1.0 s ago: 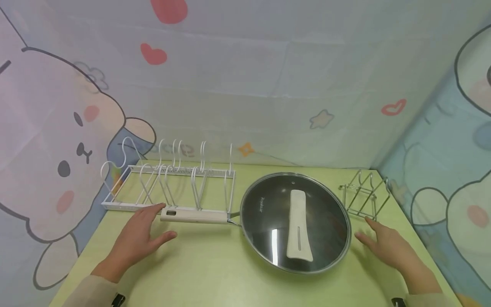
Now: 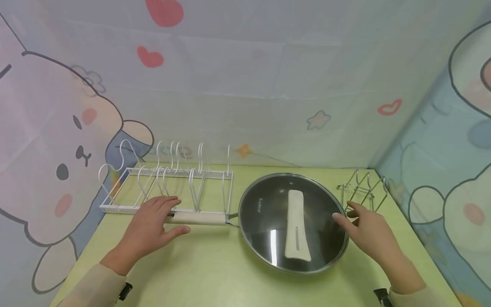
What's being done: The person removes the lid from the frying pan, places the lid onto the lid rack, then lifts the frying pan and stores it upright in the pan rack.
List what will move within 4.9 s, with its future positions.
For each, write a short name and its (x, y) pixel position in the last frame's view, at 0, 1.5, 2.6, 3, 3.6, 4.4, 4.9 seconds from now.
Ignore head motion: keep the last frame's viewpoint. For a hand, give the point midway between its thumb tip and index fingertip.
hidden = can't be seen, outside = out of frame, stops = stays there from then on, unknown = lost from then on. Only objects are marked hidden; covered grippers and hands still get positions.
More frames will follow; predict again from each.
left hand: (186, 211) (213, 220) (213, 221) stops
right hand: (332, 205) (286, 214) (291, 210) (292, 211) (292, 210) (295, 211) (298, 213)

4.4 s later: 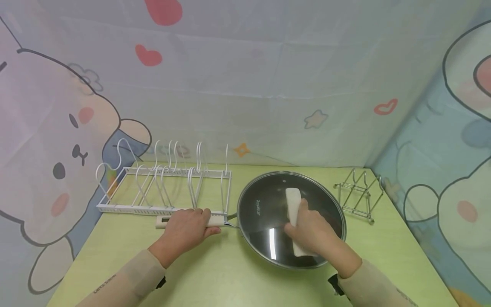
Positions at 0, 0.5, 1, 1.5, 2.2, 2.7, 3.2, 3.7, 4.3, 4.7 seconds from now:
glass lid with cream handle: (292, 219) (292, 219) (291, 219) (292, 219) (291, 220) (291, 219) (292, 218) (295, 201) (304, 192) (311, 187)
right hand: (293, 209) (296, 211) (297, 218) (296, 218) (296, 217) (298, 221) (299, 218) (306, 206) (316, 200) (324, 199)

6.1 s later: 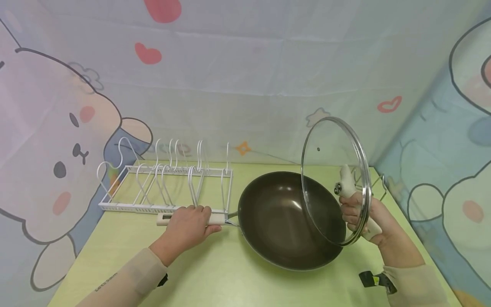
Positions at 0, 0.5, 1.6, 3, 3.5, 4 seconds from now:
glass lid with cream handle: (336, 182) (344, 178) (354, 179) (375, 173) (408, 157) (424, 145)
left hand: (212, 221) (212, 221) (212, 219) (266, 220) (289, 223) (318, 223)
right hand: (338, 201) (341, 199) (348, 199) (366, 197) (391, 185) (406, 174)

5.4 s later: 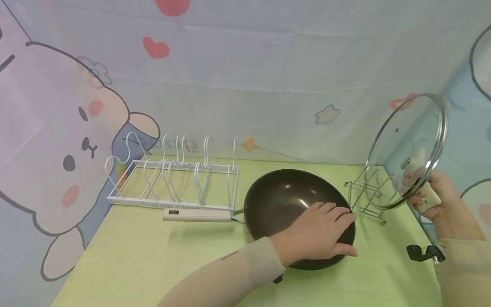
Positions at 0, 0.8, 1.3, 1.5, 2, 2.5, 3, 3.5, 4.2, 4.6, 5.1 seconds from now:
glass lid with cream handle: (406, 152) (407, 157) (403, 160) (402, 161) (394, 164) stops
left hand: (347, 229) (360, 192) (361, 191) (365, 190) (362, 190) (359, 195) (337, 207) (289, 207) (248, 207) (239, 208) (231, 209)
right hand: (399, 173) (399, 178) (399, 182) (397, 183) (390, 183) (390, 184) (390, 185) (390, 187) (389, 188) (389, 181) unknown

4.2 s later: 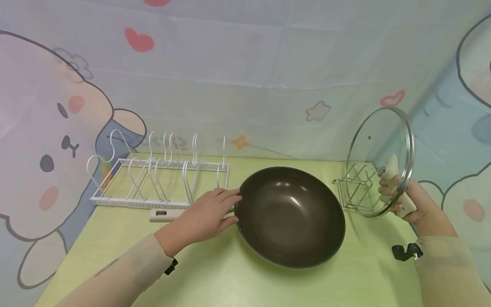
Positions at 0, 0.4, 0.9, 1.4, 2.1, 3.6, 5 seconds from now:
left hand: (238, 205) (229, 206) (221, 207) (214, 208) (209, 208) (203, 205) (202, 210)

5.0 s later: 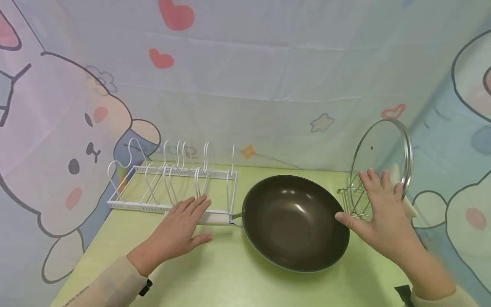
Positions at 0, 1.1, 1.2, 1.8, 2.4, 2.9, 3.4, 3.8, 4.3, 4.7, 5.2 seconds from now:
dark frying pan with cream handle: (295, 223) (295, 223) (295, 223) (295, 223) (295, 223) (295, 223) (295, 223) (295, 223) (296, 217) (295, 214) (292, 211)
left hand: (212, 214) (214, 220) (214, 220) (211, 217) (211, 218) (210, 216) (210, 216) (211, 216) (213, 217) (215, 222) (218, 232)
right hand: (341, 192) (316, 220) (316, 221) (292, 249) (289, 263) (291, 265) (297, 271) (293, 272) (296, 263) (296, 255) (295, 248)

